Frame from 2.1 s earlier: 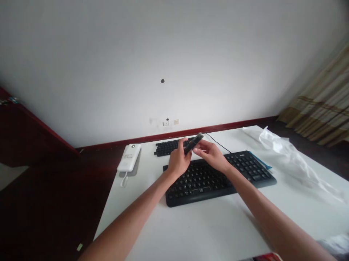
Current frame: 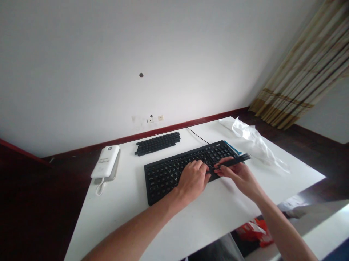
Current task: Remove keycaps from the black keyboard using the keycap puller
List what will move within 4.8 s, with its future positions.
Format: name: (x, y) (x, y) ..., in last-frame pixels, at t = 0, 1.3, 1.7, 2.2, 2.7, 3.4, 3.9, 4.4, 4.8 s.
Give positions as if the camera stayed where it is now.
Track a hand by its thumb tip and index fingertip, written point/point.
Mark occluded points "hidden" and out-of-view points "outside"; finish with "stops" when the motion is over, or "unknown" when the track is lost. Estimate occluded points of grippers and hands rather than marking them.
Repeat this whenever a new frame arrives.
black keycap puller tool: (232, 162) (226, 156) (230, 160) (232, 160) (225, 158) (212, 151) (211, 149) (223, 143) (183, 145)
left hand: (210, 175)/(209, 173) (210, 173)/(209, 174) (210, 176)/(208, 171) (209, 175)/(208, 173) (210, 176)/(208, 172) (210, 175)/(207, 172) (211, 174)/(208, 172) (212, 165)/(200, 140) (190, 147)/(189, 148)
right hand: (221, 165)/(220, 163) (213, 164)/(215, 162) (218, 165)/(218, 162) (219, 165)/(218, 162) (212, 166)/(214, 164) (206, 163)/(210, 165) (205, 161)/(209, 163) (210, 150)/(213, 152) (201, 161)/(198, 156)

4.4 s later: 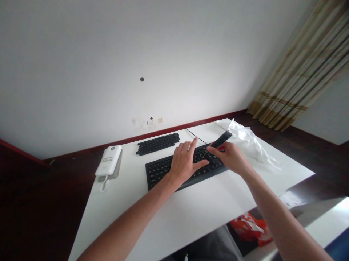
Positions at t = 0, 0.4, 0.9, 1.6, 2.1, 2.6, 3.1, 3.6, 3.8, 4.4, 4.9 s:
black keycap puller tool: (218, 142) (182, 144) (195, 156) (204, 167) (204, 165) (204, 165) (202, 165) (203, 164) (200, 163) (163, 135) (196, 158)
left hand: (208, 161)/(197, 139) (188, 145)/(187, 147) (199, 158)/(197, 162) (205, 170)/(203, 167) (204, 169)/(202, 166) (204, 168)/(202, 166) (204, 168)/(201, 166) (203, 168)/(201, 166) (203, 165)/(201, 164) (166, 140)/(163, 133) (194, 161)/(197, 150)
right hand: (206, 148)/(209, 150) (198, 158)/(195, 154) (199, 168)/(200, 168) (182, 145)/(182, 144) (181, 145)/(182, 145) (179, 144)/(180, 145) (179, 144)/(180, 145) (179, 144)/(179, 145) (179, 143)/(180, 144) (184, 138)/(184, 139) (182, 142)/(180, 141)

